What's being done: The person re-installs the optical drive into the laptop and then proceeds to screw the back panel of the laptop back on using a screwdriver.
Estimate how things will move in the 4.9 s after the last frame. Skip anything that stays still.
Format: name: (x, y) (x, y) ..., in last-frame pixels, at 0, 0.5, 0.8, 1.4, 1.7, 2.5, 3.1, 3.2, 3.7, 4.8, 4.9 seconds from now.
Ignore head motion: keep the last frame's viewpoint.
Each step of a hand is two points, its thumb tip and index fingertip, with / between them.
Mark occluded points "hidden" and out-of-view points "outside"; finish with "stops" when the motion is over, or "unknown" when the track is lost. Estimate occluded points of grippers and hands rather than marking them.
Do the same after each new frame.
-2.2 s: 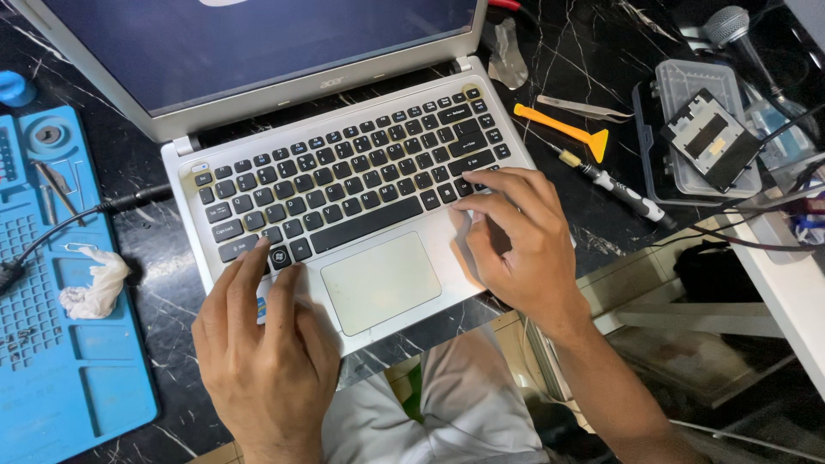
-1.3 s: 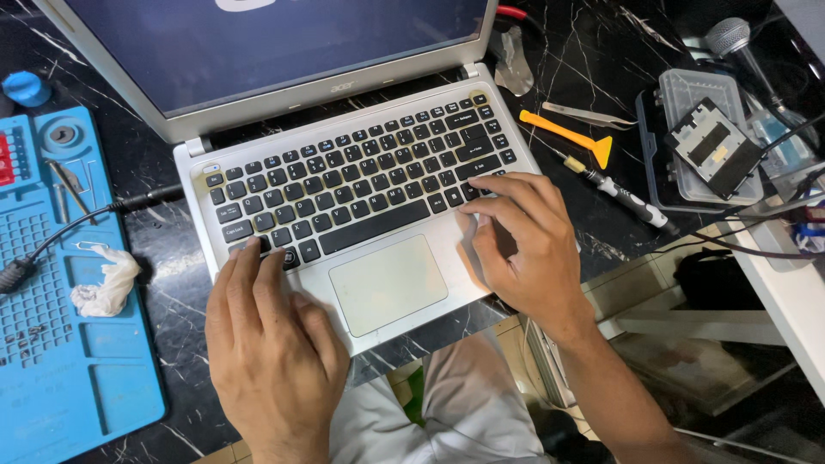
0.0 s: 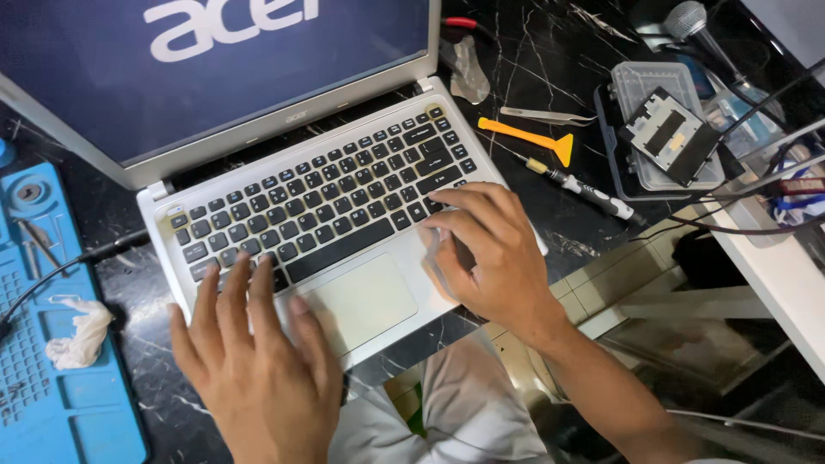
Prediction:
left hand: (302, 304)/(274, 264) (406, 216)/(368, 185) (406, 219)/(367, 182) (404, 216)/(368, 187) (408, 216)/(369, 185) (412, 214)/(377, 189) (406, 219)/(377, 190) (406, 225)/(376, 196) (311, 317)/(285, 281) (314, 337)/(284, 305) (313, 337)/(282, 304)
right hand: (446, 238)/(430, 230) (449, 230)/(434, 228) (447, 226)/(431, 225) (443, 225)/(429, 229) (440, 223)/(429, 229) (445, 222)/(428, 224) (442, 228)/(431, 227) (443, 231)/(431, 230) (454, 250)/(433, 243) (464, 263)/(446, 260) (464, 260)/(444, 253)

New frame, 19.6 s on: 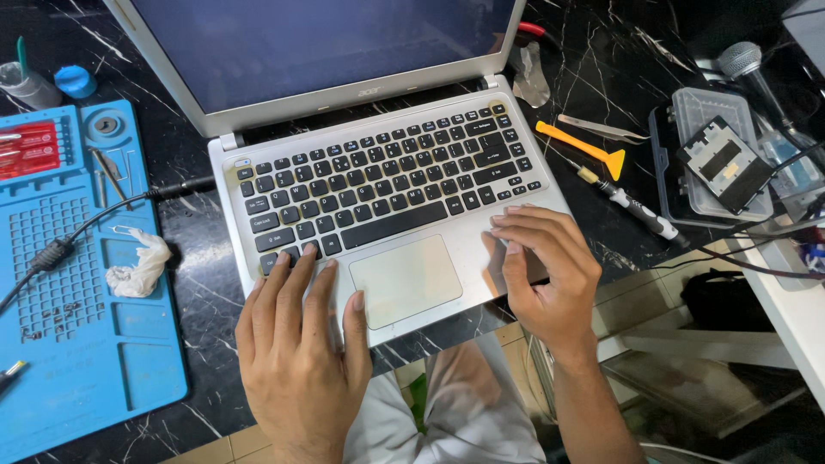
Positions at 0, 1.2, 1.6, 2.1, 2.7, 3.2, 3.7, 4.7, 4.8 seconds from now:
black and silver laptop cover panel: (726, 165) (726, 165) (726, 165) (726, 165) (726, 165) (726, 165) (726, 165) (741, 163) (748, 164)
left hand: (358, 299)/(334, 272) (360, 300)/(335, 272) (359, 299)/(335, 272) (357, 297)/(333, 270) (357, 296)/(333, 269) (357, 296)/(333, 269) (358, 294)/(334, 268) (657, 315)/(648, 292) (663, 306)/(658, 284)
right hand: (516, 245)/(495, 236) (516, 246)/(496, 236) (516, 244)/(496, 235) (515, 242)/(495, 233) (514, 242)/(494, 233) (514, 241)/(494, 232) (513, 242)/(494, 234) (696, 214)/(731, 161) (703, 213)/(727, 170)

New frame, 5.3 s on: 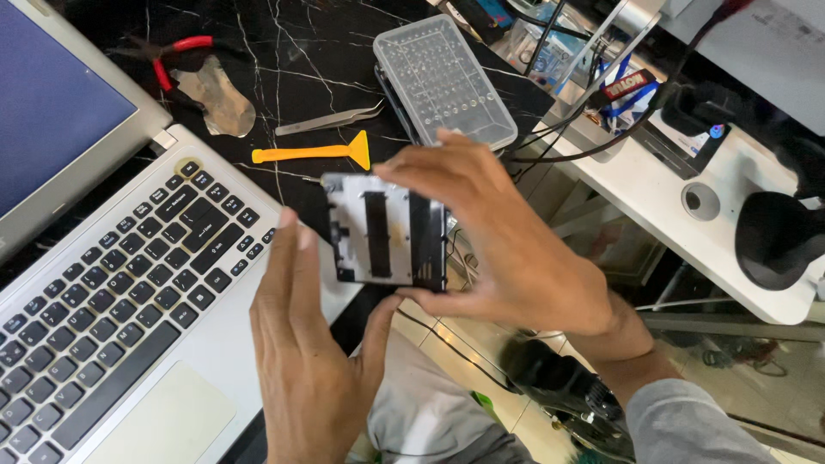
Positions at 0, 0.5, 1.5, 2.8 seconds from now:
black and silver laptop cover panel: (385, 232) (373, 266) (433, 115) (433, 115)
left hand: (396, 305)/(308, 246) (379, 342)/(297, 276) outside outside
right hand: (399, 308)/(391, 179) (404, 316)/(371, 208) outside (166, 406)/(160, 388)

